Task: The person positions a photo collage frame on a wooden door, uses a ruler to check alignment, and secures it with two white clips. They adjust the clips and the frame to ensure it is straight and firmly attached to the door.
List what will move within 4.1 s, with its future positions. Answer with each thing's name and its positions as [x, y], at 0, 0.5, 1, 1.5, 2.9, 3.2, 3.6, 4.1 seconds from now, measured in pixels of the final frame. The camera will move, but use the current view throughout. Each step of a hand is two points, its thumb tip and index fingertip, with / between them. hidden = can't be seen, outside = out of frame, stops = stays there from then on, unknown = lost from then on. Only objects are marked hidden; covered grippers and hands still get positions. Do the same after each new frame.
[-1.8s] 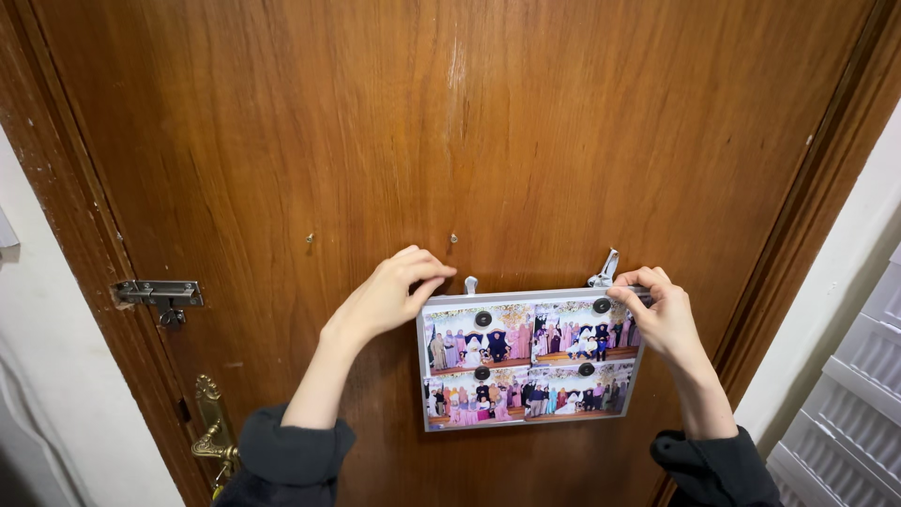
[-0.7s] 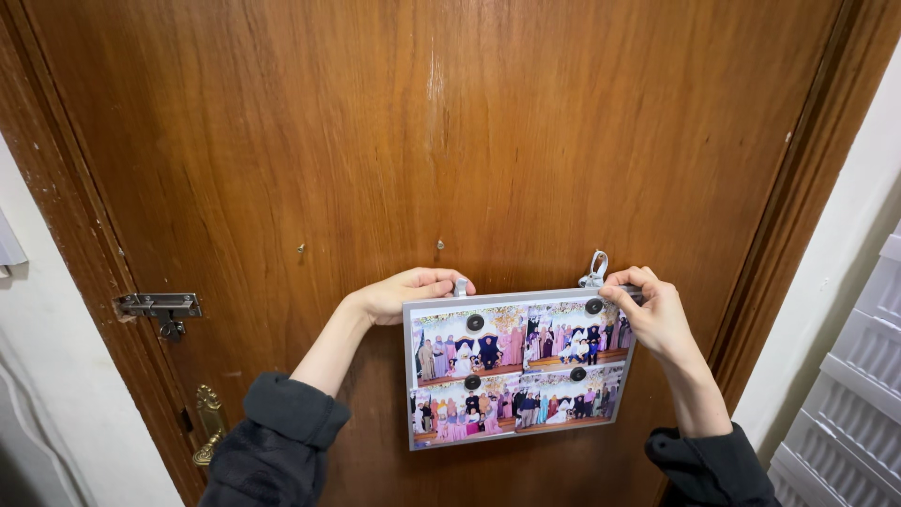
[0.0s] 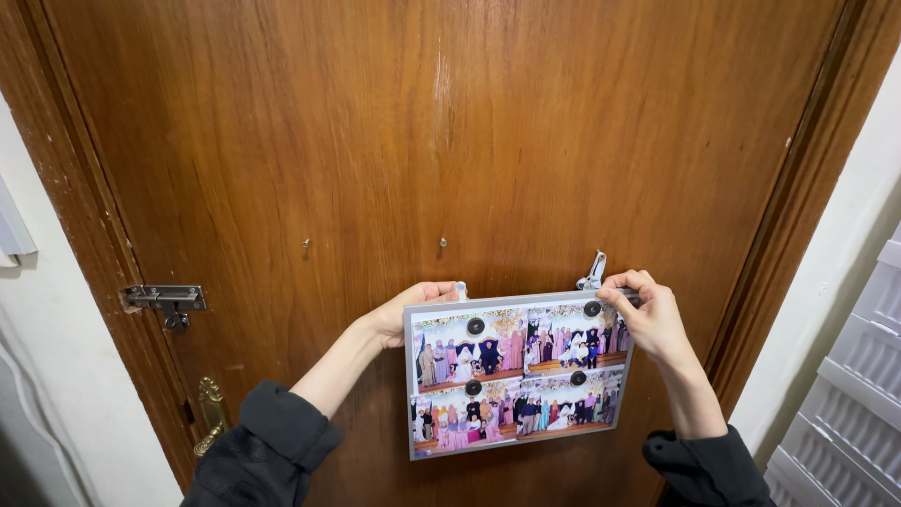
photo collage frame with white hanging loops: [520, 375] [523, 375] [511, 374] [493, 374] [466, 368] [474, 366] [490, 368] [504, 365]
left hand: [460, 291]/[463, 307] [449, 306]/[453, 308] [441, 300]/[442, 304] [427, 297]/[437, 296] [423, 257]/[411, 253] [426, 252]/[423, 247] [432, 265]/[432, 254] [442, 275]/[444, 265]
right hand: [600, 292]/[602, 293] [592, 293]/[600, 282] [451, 306]/[458, 298] [442, 297]/[448, 295] [441, 257]/[447, 259] [449, 252]/[451, 254] [454, 257]/[456, 257] [453, 260]/[459, 259]

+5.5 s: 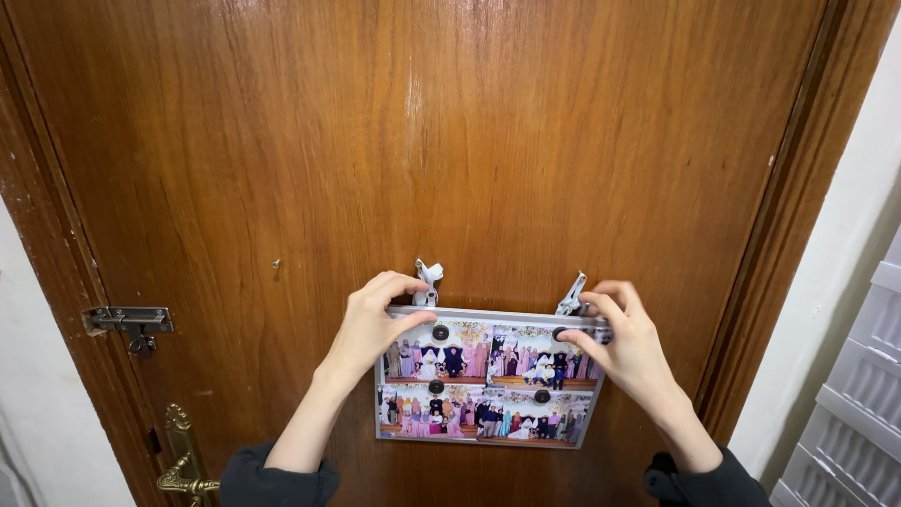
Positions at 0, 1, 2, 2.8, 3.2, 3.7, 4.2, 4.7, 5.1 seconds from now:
photo collage frame with white hanging loops: [487, 382] [491, 390] [498, 394] [553, 414] stops
left hand: [431, 317]/[423, 288] [432, 313]/[420, 291] [378, 354]/[377, 348] [374, 497]/outside outside unknown
right hand: [565, 333]/[583, 302] [591, 327]/[587, 311] [617, 353]/[615, 347] outside outside unknown

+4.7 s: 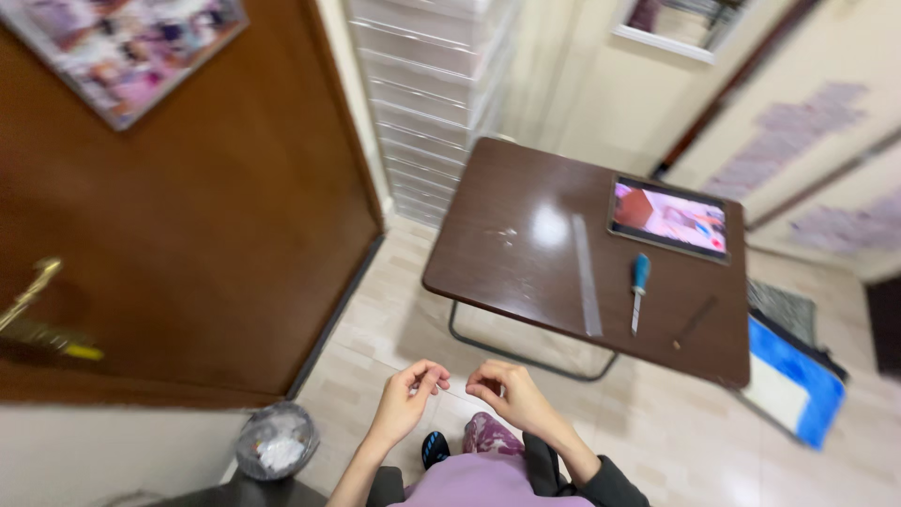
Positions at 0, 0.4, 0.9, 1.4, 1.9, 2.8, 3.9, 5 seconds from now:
photo collage frame with white hanging loops: [124, 35] [124, 35] [124, 35] [158, 45] [163, 44] [179, 48] [192, 43] [159, 28]
left hand: [438, 369]/[447, 375] [413, 356]/[423, 360] [360, 286]/[371, 284] [12, 14]/outside outside outside outside outside
right hand: [470, 386]/[473, 384] [447, 353]/[451, 350] [396, 263]/[394, 261] outside outside outside outside outside

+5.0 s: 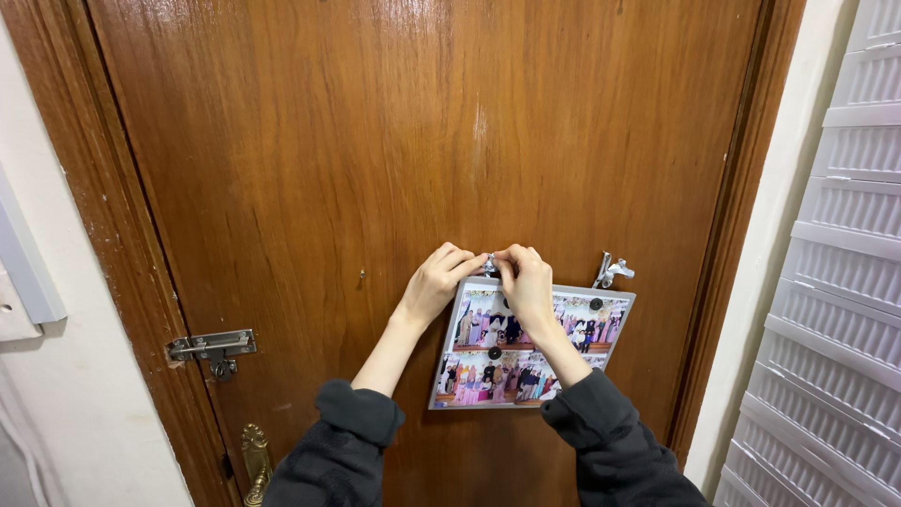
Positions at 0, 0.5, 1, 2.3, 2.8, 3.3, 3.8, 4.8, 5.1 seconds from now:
left hand: [477, 274]/[483, 256] [483, 272]/[481, 254] [489, 267]/[484, 266] [486, 290]/[489, 280] [590, 280]/[582, 278] [594, 271]/[587, 274] [589, 267]/[586, 270] [590, 269]/[590, 269] [592, 273]/[594, 262]
right hand: [500, 258]/[499, 255] [496, 263]/[497, 260] [494, 260]/[498, 259] [607, 273]/[613, 259] [598, 277]/[605, 267] [604, 274]/[606, 266] [604, 271]/[610, 265] stops

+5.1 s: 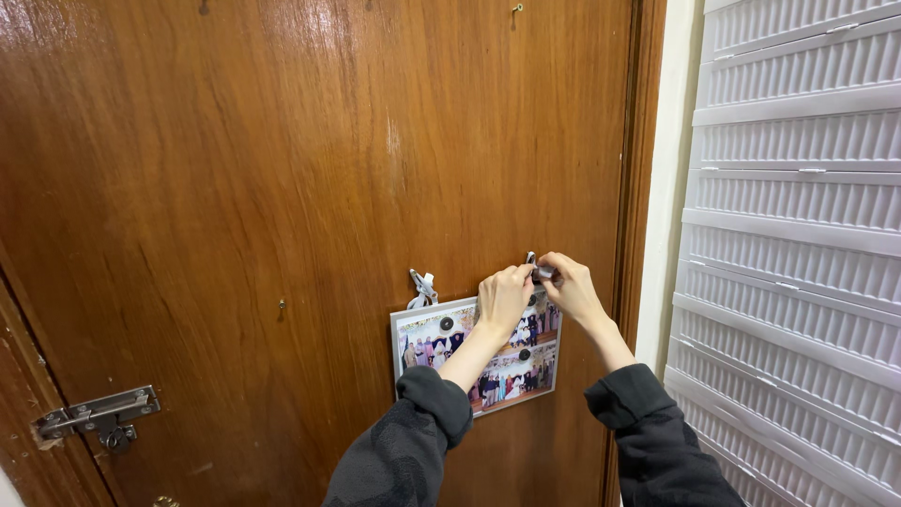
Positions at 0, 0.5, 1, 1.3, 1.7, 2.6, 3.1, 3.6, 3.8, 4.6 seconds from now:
left hand: [529, 278]/[530, 268] [528, 274]/[526, 275] [530, 274]/[526, 274] [530, 275]/[527, 276] [531, 275]/[527, 274] [531, 272]/[530, 271] [532, 278]/[532, 276] [491, 297]/[492, 282] [423, 323]/[423, 310] [405, 346]/[395, 341]
right hand: [543, 273]/[542, 262] [538, 278]/[539, 269] [544, 276]/[539, 271] [544, 274]/[539, 266] [542, 268]/[544, 260] [546, 279]/[541, 273] [545, 289]/[545, 278] [549, 287]/[550, 276] [563, 290]/[568, 272] [559, 316]/[563, 316]

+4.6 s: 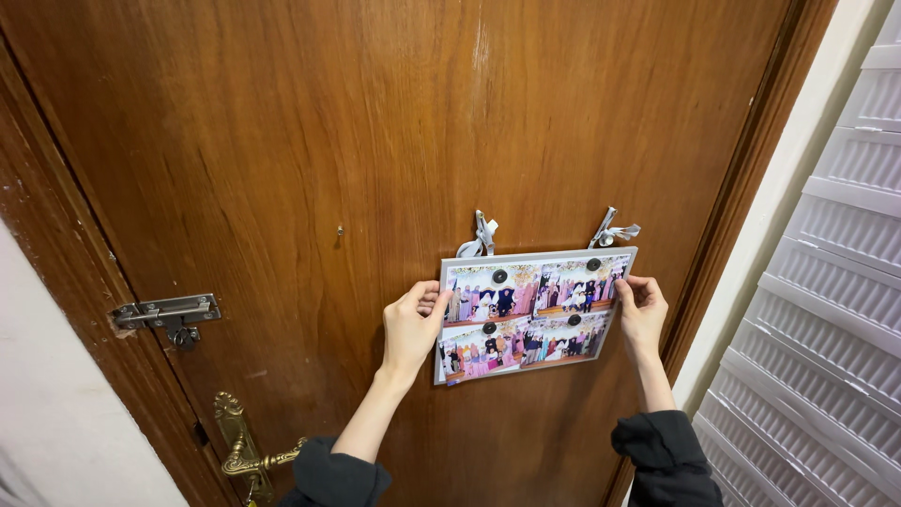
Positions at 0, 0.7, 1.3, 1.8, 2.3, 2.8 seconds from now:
left hand: [449, 293]/[440, 286] [452, 360]/[441, 345] [444, 356]/[436, 347] [441, 434]/[444, 428] outside outside
right hand: [620, 281]/[624, 281] [502, 365]/[535, 340] [504, 367]/[530, 343] [522, 467]/[532, 451] outside outside

